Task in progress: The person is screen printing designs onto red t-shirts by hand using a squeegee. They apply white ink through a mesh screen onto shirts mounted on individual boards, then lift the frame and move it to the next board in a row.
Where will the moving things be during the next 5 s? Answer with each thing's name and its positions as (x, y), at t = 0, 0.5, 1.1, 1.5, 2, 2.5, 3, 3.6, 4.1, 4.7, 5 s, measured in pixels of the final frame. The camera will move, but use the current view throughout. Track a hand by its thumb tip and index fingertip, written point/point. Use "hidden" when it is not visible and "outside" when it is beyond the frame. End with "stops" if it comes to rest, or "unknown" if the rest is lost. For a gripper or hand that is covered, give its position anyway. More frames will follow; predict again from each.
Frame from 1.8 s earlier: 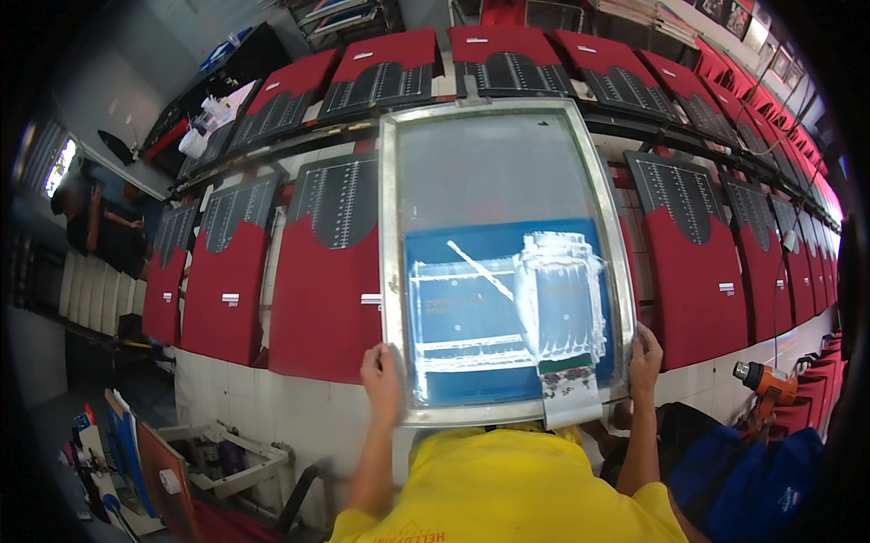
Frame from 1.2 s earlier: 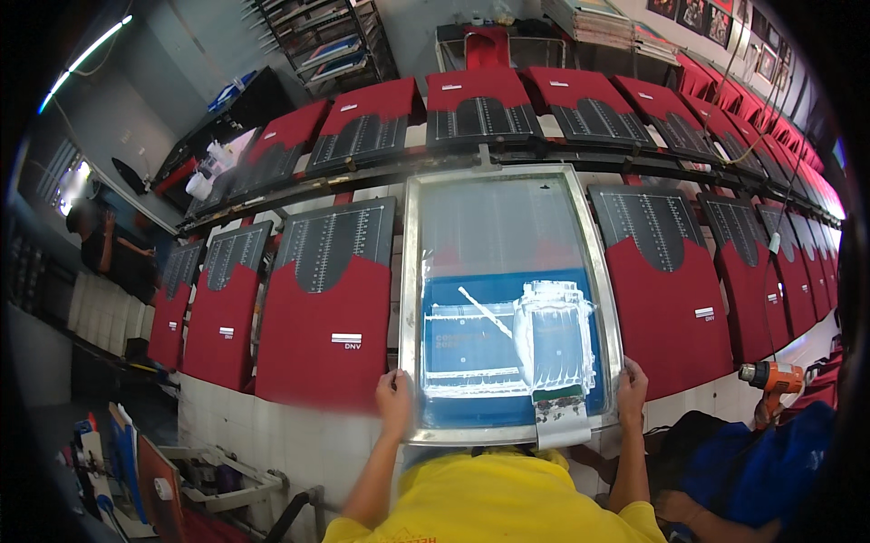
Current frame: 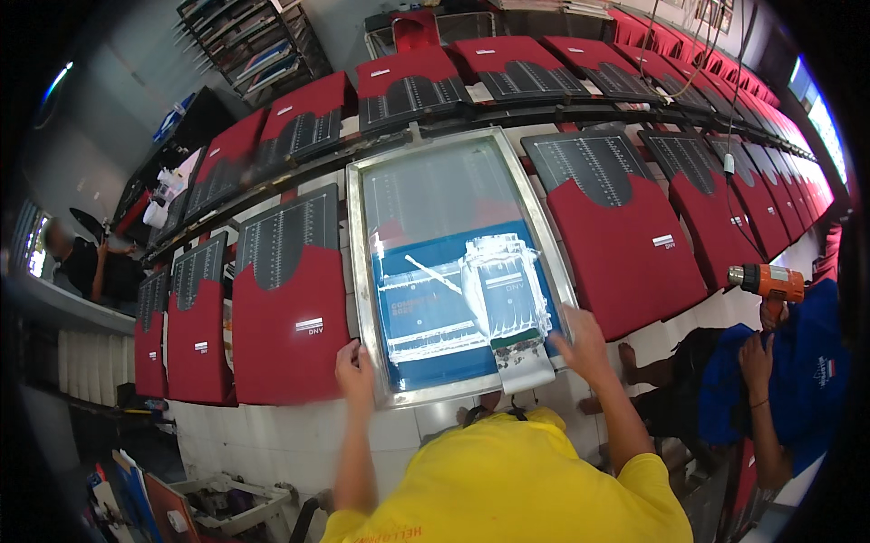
metal-handled squeegee with green blade: (522, 361) (516, 340) (498, 253) (518, 329) (524, 345) (506, 275) (527, 360) stops
left hand: (363, 348)/(364, 345) (492, 394)/(508, 400) (495, 396)/(504, 397) (490, 395)/(501, 390) (505, 370)/(512, 346) (486, 291)/(493, 272) (512, 398)/(517, 374) (375, 354)/(362, 349) (376, 356)/(367, 352) (372, 353)/(370, 353) (355, 355)/(357, 365)
right hand: (559, 337)/(564, 310) (538, 348)/(529, 327) (518, 264)/(515, 248) (538, 332)/(531, 319) (540, 349)/(532, 341) (525, 277)/(521, 273) (540, 394)/(535, 359) (575, 308)/(574, 294) (587, 307)/(585, 297) (583, 311)/(581, 302) (575, 316)/(571, 305)

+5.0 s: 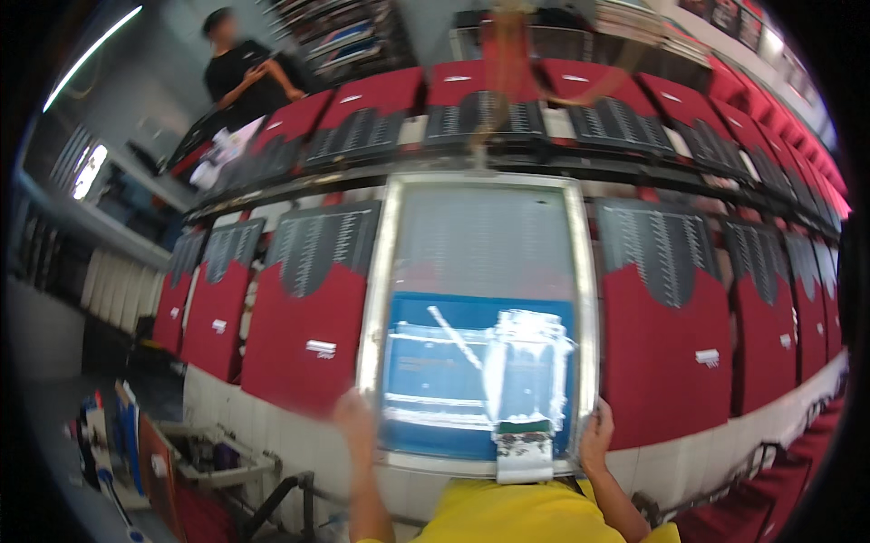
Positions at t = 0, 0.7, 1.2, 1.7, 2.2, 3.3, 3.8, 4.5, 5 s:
metal screen printing frame with blue mesh: (481, 315) (489, 319) (486, 320) (491, 320) (488, 323) (485, 341) (485, 341) (485, 341) (505, 330)
metal-handled squeegee with green blade: (523, 452) (523, 452) (523, 452) (523, 452) (523, 452) (522, 433) (532, 389) (520, 449) (524, 451)
left hand: (354, 391)/(356, 397) (367, 380)/(377, 384) (370, 377)/(376, 376) (374, 376)/(380, 374) (375, 374)/(376, 368) (491, 448)/(508, 431) (503, 399)/(518, 382) (484, 468)/(491, 445) (379, 376)/(383, 382)
right hand: (594, 414)/(595, 401) (605, 418)/(606, 400) (603, 414)/(605, 398) (607, 413)/(607, 398) (604, 406)/(607, 393) (539, 441)/(538, 436) (556, 397)/(552, 393) (523, 474)/(539, 445) (596, 409)/(604, 393)

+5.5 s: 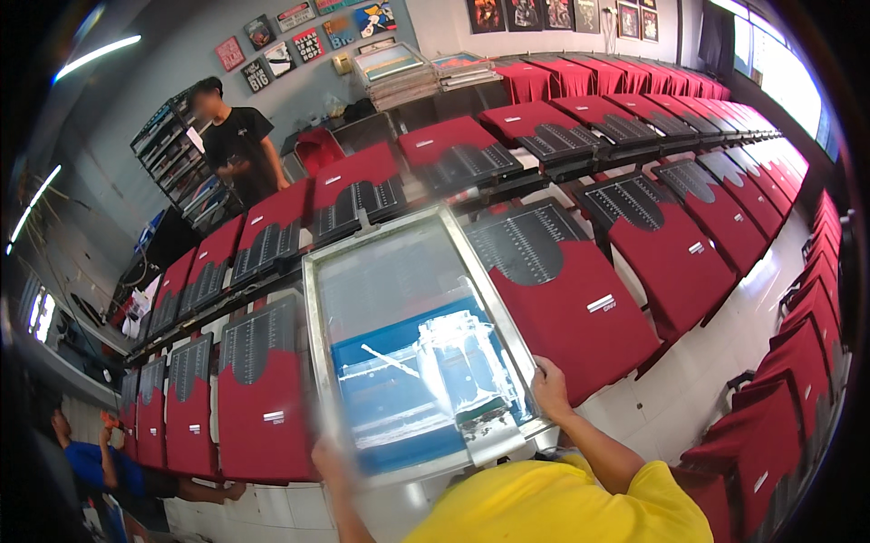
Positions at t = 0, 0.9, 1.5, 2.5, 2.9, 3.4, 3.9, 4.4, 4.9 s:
metal screen printing frame with blue mesh: (412, 339) (419, 341) (423, 340) (422, 341) (422, 341) (422, 341) (422, 341) (421, 343) (451, 331)
metal-handled squeegee with green blade: (489, 430) (489, 430) (489, 430) (497, 424) (481, 366) (489, 423) (653, 364) stops
left hand: (327, 428)/(338, 447) (350, 419)/(356, 424) (355, 425)/(358, 427) (469, 447)/(474, 425) (454, 384)/(459, 365) (466, 446)/(471, 425) (434, 448)/(425, 426) (346, 420)/(353, 428) (358, 430)/(368, 443)
right hand: (538, 369)/(534, 357) (550, 370)/(545, 358) (549, 371)/(544, 361) (509, 440)/(499, 423) (492, 364)/(486, 362) (504, 426)/(499, 420) (510, 418)/(513, 392) (538, 373)/(538, 362) (582, 359)/(576, 347)

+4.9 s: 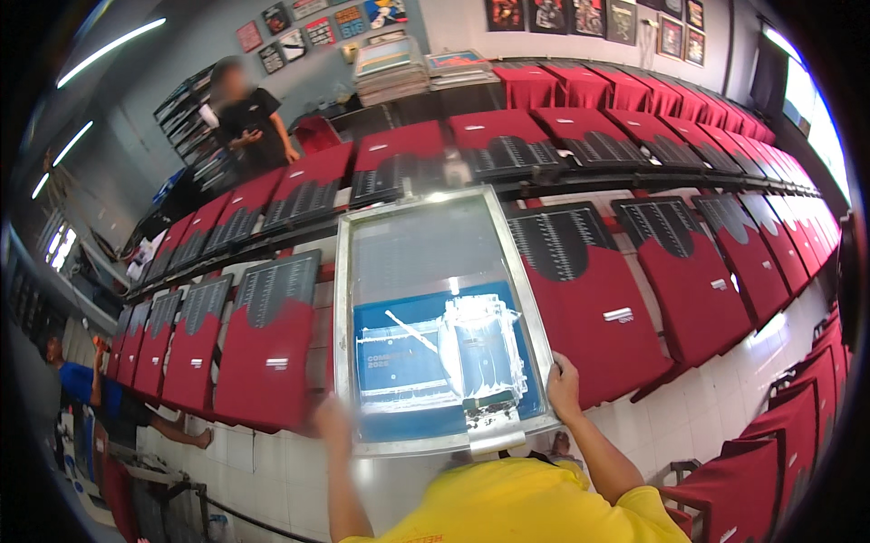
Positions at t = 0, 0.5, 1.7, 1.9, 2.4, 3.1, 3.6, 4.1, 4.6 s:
metal screen printing frame with blue mesh: (435, 315) (580, 301) (578, 291) (583, 292) stops
metal-handled squeegee with green blade: (493, 422) (493, 422) (493, 422) (493, 422) (634, 369) (618, 295) (645, 370) (653, 369) (653, 369)
left hand: (334, 393)/(341, 407) (492, 385)/(488, 389) (488, 377)/(483, 380) (491, 372)/(483, 374) (629, 382)/(634, 362) (606, 300)/(609, 289) (628, 397)/(635, 375) (562, 369)/(546, 356) (504, 361)/(504, 377)
right hand: (556, 365)/(552, 353) (671, 340)/(665, 331) (660, 331)/(658, 324) (659, 334)/(662, 320) (651, 379)/(645, 362) (625, 296)/(622, 293) (650, 383)/(649, 366) (666, 338)/(672, 318) (666, 336)/(661, 328)

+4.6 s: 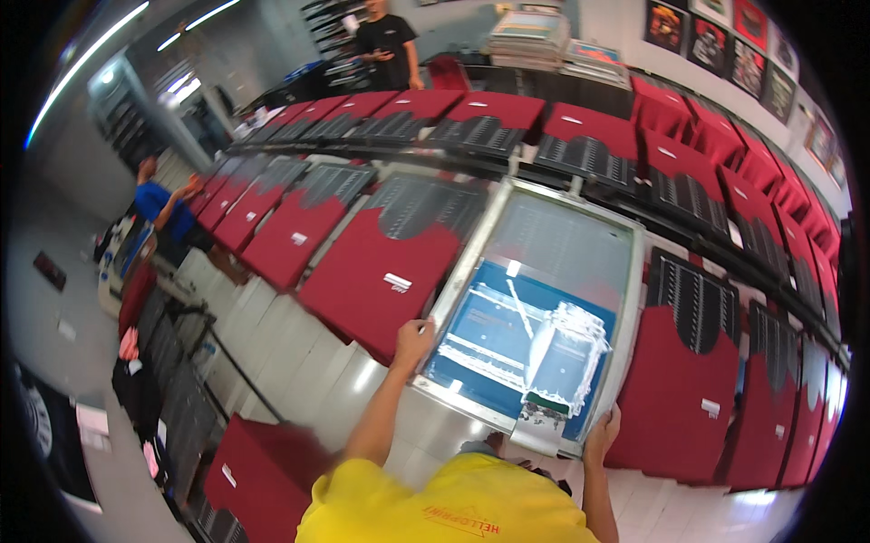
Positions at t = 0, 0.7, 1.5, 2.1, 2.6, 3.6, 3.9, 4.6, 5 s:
metal-handled squeegee with green blade: (540, 424) (540, 424) (540, 424) (540, 424) (542, 418) (581, 339) (552, 396) (569, 361) (568, 372)
left hand: (429, 319)/(427, 334) (430, 322)/(435, 335) (433, 322)/(433, 328) (430, 322)/(427, 327) (487, 444)/(489, 456) (501, 432)/(502, 438) (506, 438)/(512, 441) (541, 363)/(561, 352) (538, 372)/(562, 361)
right hand: (608, 413)/(612, 402) (610, 421)/(616, 407) (612, 416)/(616, 405) (605, 415)/(612, 403) (548, 450)/(550, 424) (593, 351)/(595, 337) (563, 410)/(564, 400) (579, 373)/(578, 365) (578, 384)/(578, 376)

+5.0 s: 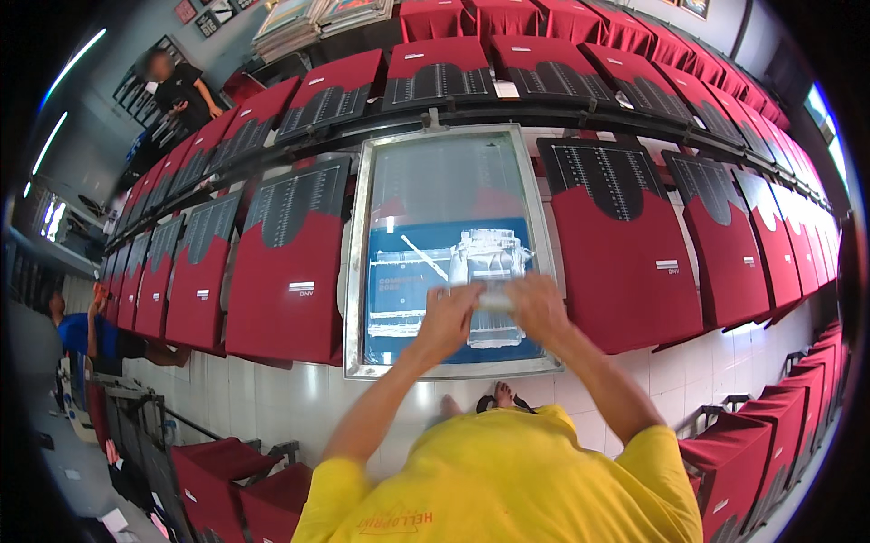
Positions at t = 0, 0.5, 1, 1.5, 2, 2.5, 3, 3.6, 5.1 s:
metal-handled squeegee with green blade: (495, 296) (493, 356) stops
left hand: (465, 311)/(483, 289) (471, 387)/(479, 366) (358, 317)/(348, 320) (330, 311)/(335, 331) (349, 316)/(356, 321) (350, 311)/(356, 318) (349, 314)/(350, 319) (424, 356)/(428, 345) (474, 386)/(482, 365)
right hand: (513, 302)/(508, 295) (498, 390)/(502, 355) (560, 315)/(562, 304) (565, 317)/(564, 302) (573, 319)/(571, 306) (572, 318)/(570, 305) (569, 319)/(568, 307) (517, 387)/(509, 358) (500, 383)/(501, 353)

